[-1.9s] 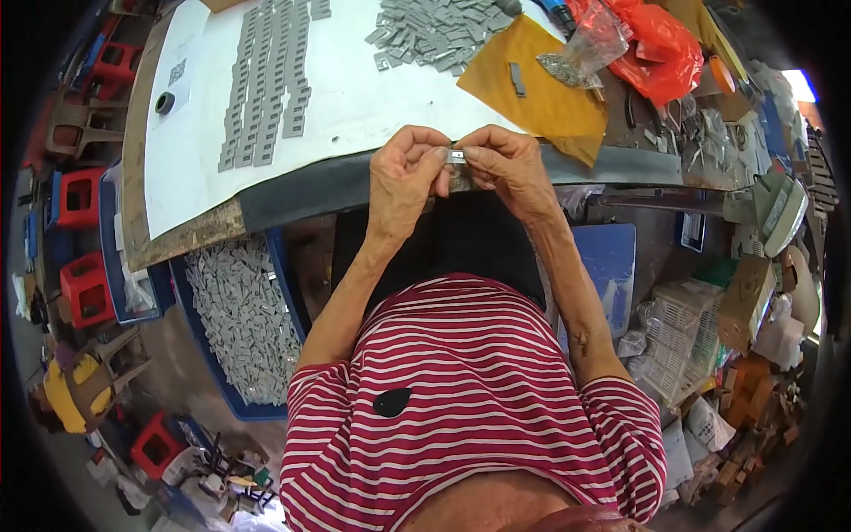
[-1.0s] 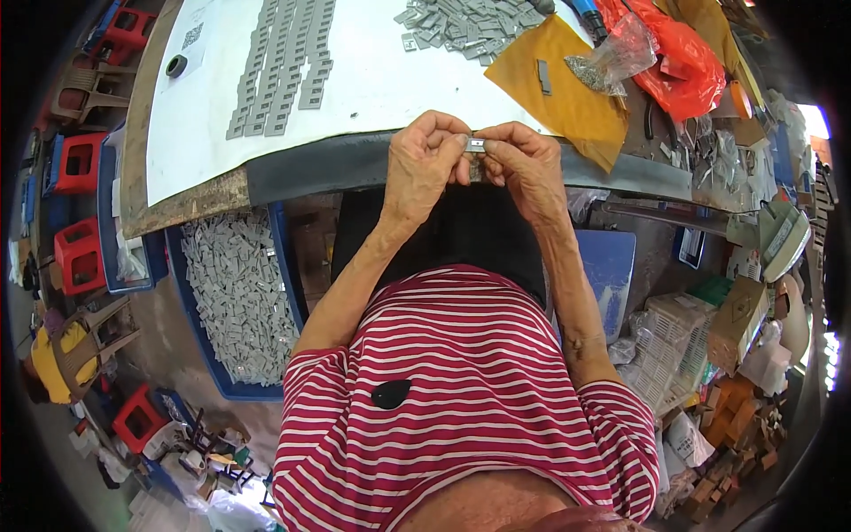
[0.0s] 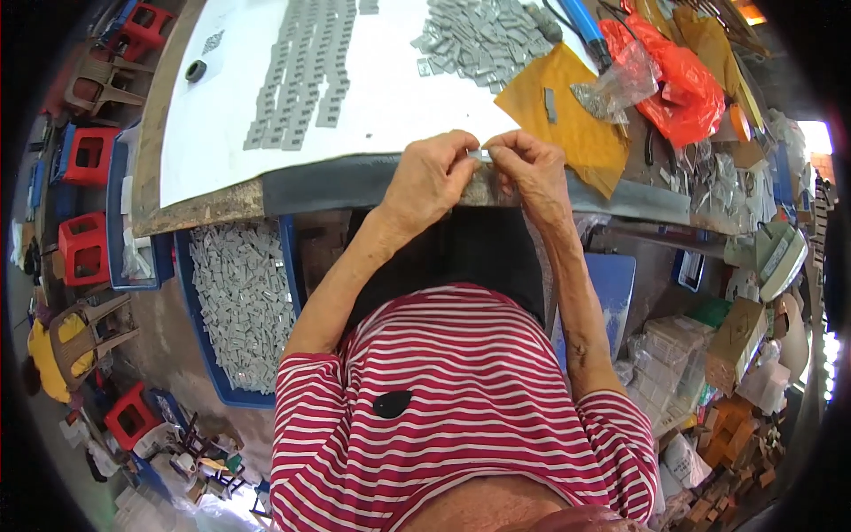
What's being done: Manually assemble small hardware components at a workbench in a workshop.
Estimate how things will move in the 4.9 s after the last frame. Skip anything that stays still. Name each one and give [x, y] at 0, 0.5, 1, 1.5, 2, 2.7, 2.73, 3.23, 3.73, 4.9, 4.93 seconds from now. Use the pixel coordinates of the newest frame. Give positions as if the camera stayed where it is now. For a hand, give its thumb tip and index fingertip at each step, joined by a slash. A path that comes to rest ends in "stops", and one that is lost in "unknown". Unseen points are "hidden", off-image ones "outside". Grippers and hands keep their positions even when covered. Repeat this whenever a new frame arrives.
small grey slotted plate: [480, 156] [396, 56] [382, 25] [376, 20] stops
small grey slotted plate: hidden hidden hidden hidden hidden [423, 91] [423, 92] [436, 119] [441, 133] [447, 131] [448, 131]
left hand: [475, 163]/[474, 147] [409, 62]/[402, 57] [377, 32]/[374, 28] [371, 28]/[372, 23] [415, 65]/[413, 58] [424, 97]/[415, 87] [424, 98]/[415, 89] [433, 121]/[434, 109] [438, 134]/[436, 125] [445, 134]/[444, 126] [447, 133]/[445, 125]
right hand: [494, 149]/[487, 152] [509, 152]/[497, 148] [516, 196]/[507, 190] [526, 198]/[517, 191] [539, 189]/[530, 183] [565, 96]/[563, 92] [562, 94]/[561, 90] [559, 98]/[558, 92] [561, 97]/[560, 89] [561, 87]/[561, 91] [556, 91]/[555, 97]

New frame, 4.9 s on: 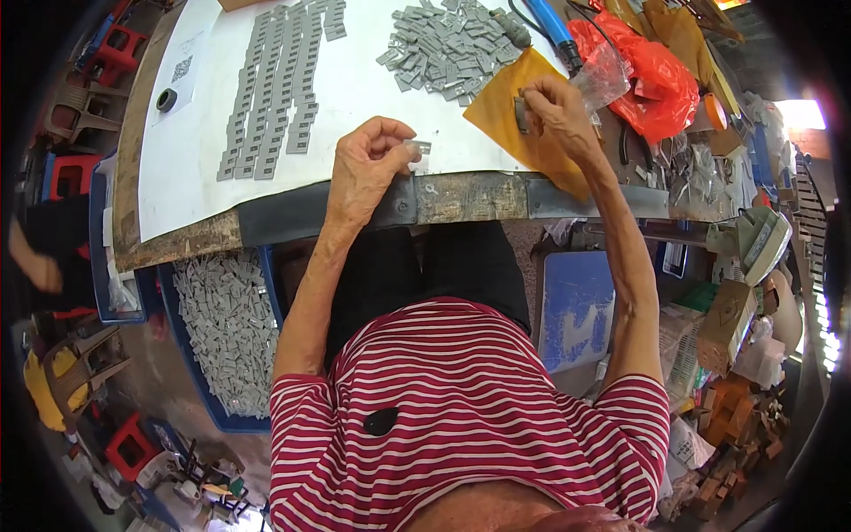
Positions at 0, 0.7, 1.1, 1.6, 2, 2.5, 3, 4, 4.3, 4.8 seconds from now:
small grey slotted plate: [418, 146] [419, 138] [418, 141] [424, 145] [421, 144] [420, 148] [423, 145] [421, 136] [409, 122] [379, 79]
left hand: [416, 149]/[414, 140] [418, 146]/[419, 129] [418, 150]/[418, 132] [423, 150]/[424, 142] [419, 146]/[421, 136] [419, 147]/[422, 137] [421, 150]/[425, 137] [416, 144]/[413, 128] [403, 131]/[400, 115] [377, 87]/[371, 78]
right hand: [526, 95]/[526, 101] [454, 129]/[450, 136] [439, 140]/[439, 142] [443, 143]/[445, 143] [442, 143]/[443, 141] [438, 145]/[432, 142] [438, 139]/[434, 140] [434, 128]/[430, 131] [433, 114]/[422, 116] [453, 142]/[449, 138]

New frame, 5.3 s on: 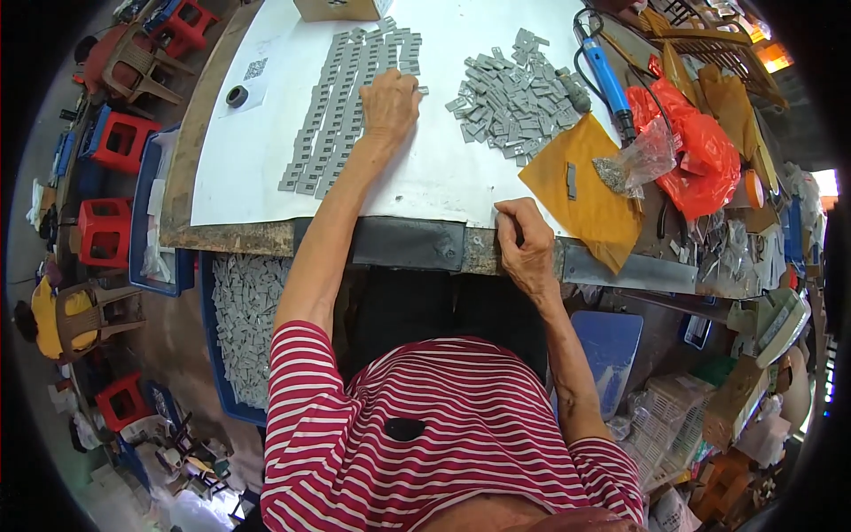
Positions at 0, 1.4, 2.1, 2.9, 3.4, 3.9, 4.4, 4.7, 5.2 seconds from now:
small grey slotted plate: hidden [459, 101] [459, 104] [456, 150] [472, 194] [477, 213] stops
left hand: [418, 96]/[414, 89] [441, 99]/[439, 100] [446, 103]/[442, 103] [451, 145]/[454, 139] [470, 187]/[475, 179] [474, 204]/[483, 195] stops
right hand: [508, 219]/[504, 210] [506, 219]/[504, 211] [576, 165]/[577, 161] [575, 165]/[576, 161] [533, 188]/[528, 186] [500, 204]/[497, 199] [496, 212]/[495, 207] [492, 208]/[491, 205] [492, 203]/[492, 206]

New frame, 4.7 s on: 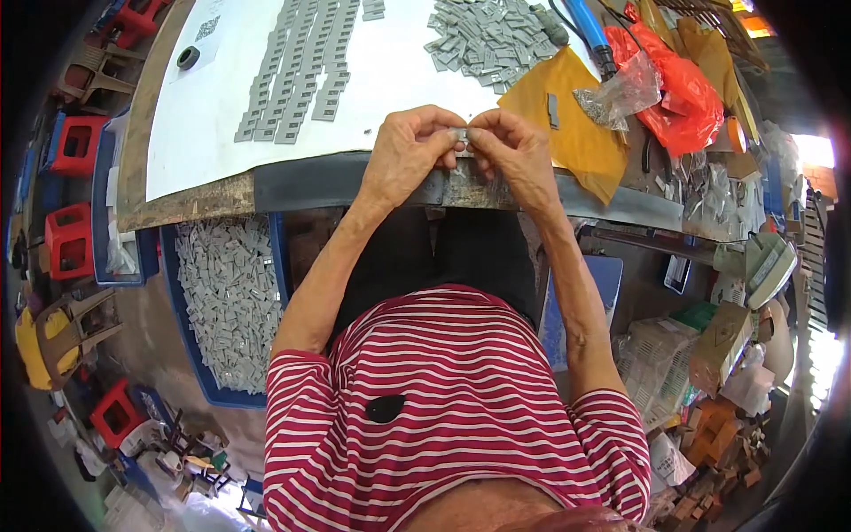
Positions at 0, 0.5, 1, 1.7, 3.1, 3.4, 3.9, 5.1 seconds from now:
small grey slotted plate: [460, 136] [460, 135] [460, 115] [396, 37] [378, 20] stops
small grey slotted plate: hidden hidden hidden hidden hidden hidden [463, 83] [468, 115]
left hand: [457, 135]/[465, 128] [458, 135]/[464, 128] [454, 123]/[453, 108] [391, 47]/[391, 38] [438, 48]/[437, 39] [434, 40]/[434, 38] [450, 78]/[451, 76] [455, 112]/[459, 113]
right hand: [471, 134]/[470, 133] [471, 129]/[471, 133] [485, 111]/[473, 112] [484, 149]/[482, 139] [482, 155]/[479, 144] [477, 152]/[476, 141] [565, 103]/[562, 98] [556, 97]/[556, 91]

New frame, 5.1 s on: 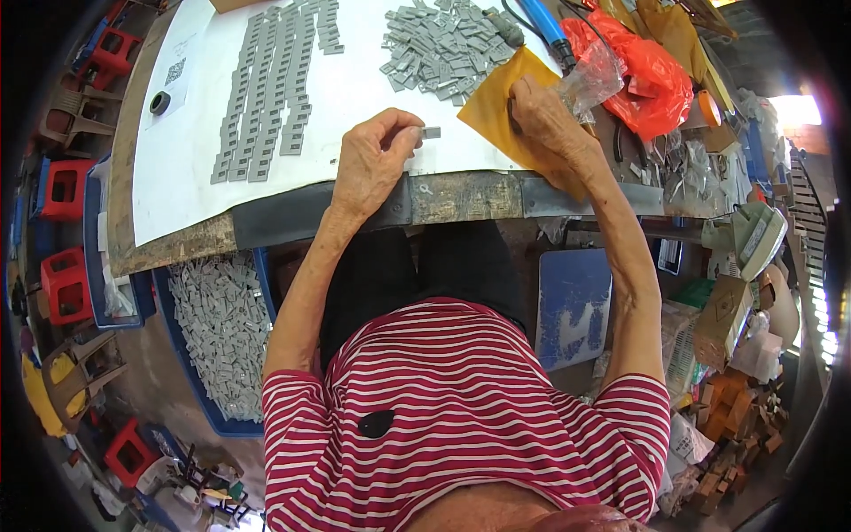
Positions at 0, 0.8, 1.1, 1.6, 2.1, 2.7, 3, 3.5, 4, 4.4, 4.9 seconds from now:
small grey slotted plate: [428, 133] [433, 138] [425, 141] [422, 144] [426, 143] [429, 155] [430, 170] [430, 174] [433, 165] [426, 149] [355, 73]
tiny metal clip: hidden [487, 115] [462, 128] [442, 141] [440, 149] [448, 147] hidden hidden hidden hidden hidden
left hand: [414, 132]/[420, 132] [424, 133]/[431, 130] [420, 134]/[428, 130] [421, 135]/[430, 131] [432, 138]/[438, 125] [425, 150]/[438, 139] [423, 155]/[440, 147] [425, 159]/[440, 146] [431, 162]/[442, 146] [424, 152]/[425, 137] [352, 78]/[350, 70]
right hand: [519, 100]/[518, 94] [496, 114]/[492, 117] [470, 127]/[466, 130] [449, 139]/[446, 139] [448, 152]/[446, 152] [458, 151]/[453, 146] [450, 162]/[447, 156] [447, 168]/[447, 160] [447, 159]/[447, 158] [442, 140]/[440, 140] [437, 154]/[437, 148]

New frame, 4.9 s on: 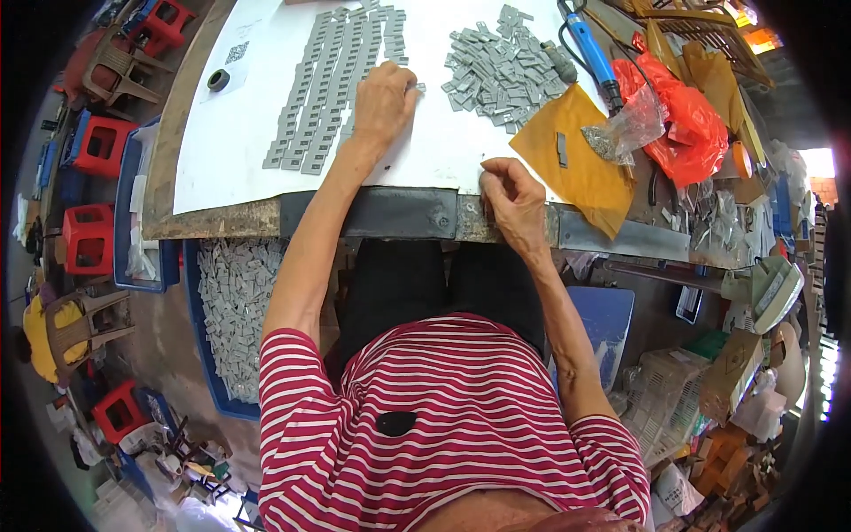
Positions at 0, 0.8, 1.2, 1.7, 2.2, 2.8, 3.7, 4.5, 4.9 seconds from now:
small grey slotted plate: [419, 88] [401, 60] hidden hidden hidden [398, 66] stops
small grey slotted plate: hidden hidden hidden [446, 84] [439, 90] [431, 99] [470, 142] [482, 160] [484, 166]
left hand: [412, 91]/[412, 83] [398, 70]/[398, 67] [422, 79]/[422, 76] [437, 87]/[431, 87] [427, 88]/[427, 88] [424, 97]/[428, 94] [467, 133]/[466, 131] [471, 156]/[475, 149] [474, 163]/[478, 156]
right hand: [485, 177]/[486, 171] [484, 182]/[484, 175] [483, 179]/[483, 172] [482, 181]/[481, 174] [561, 147]/[558, 142] [566, 134]/[566, 130] [573, 132]/[574, 128] [500, 162]/[498, 171] [497, 166]/[497, 175]

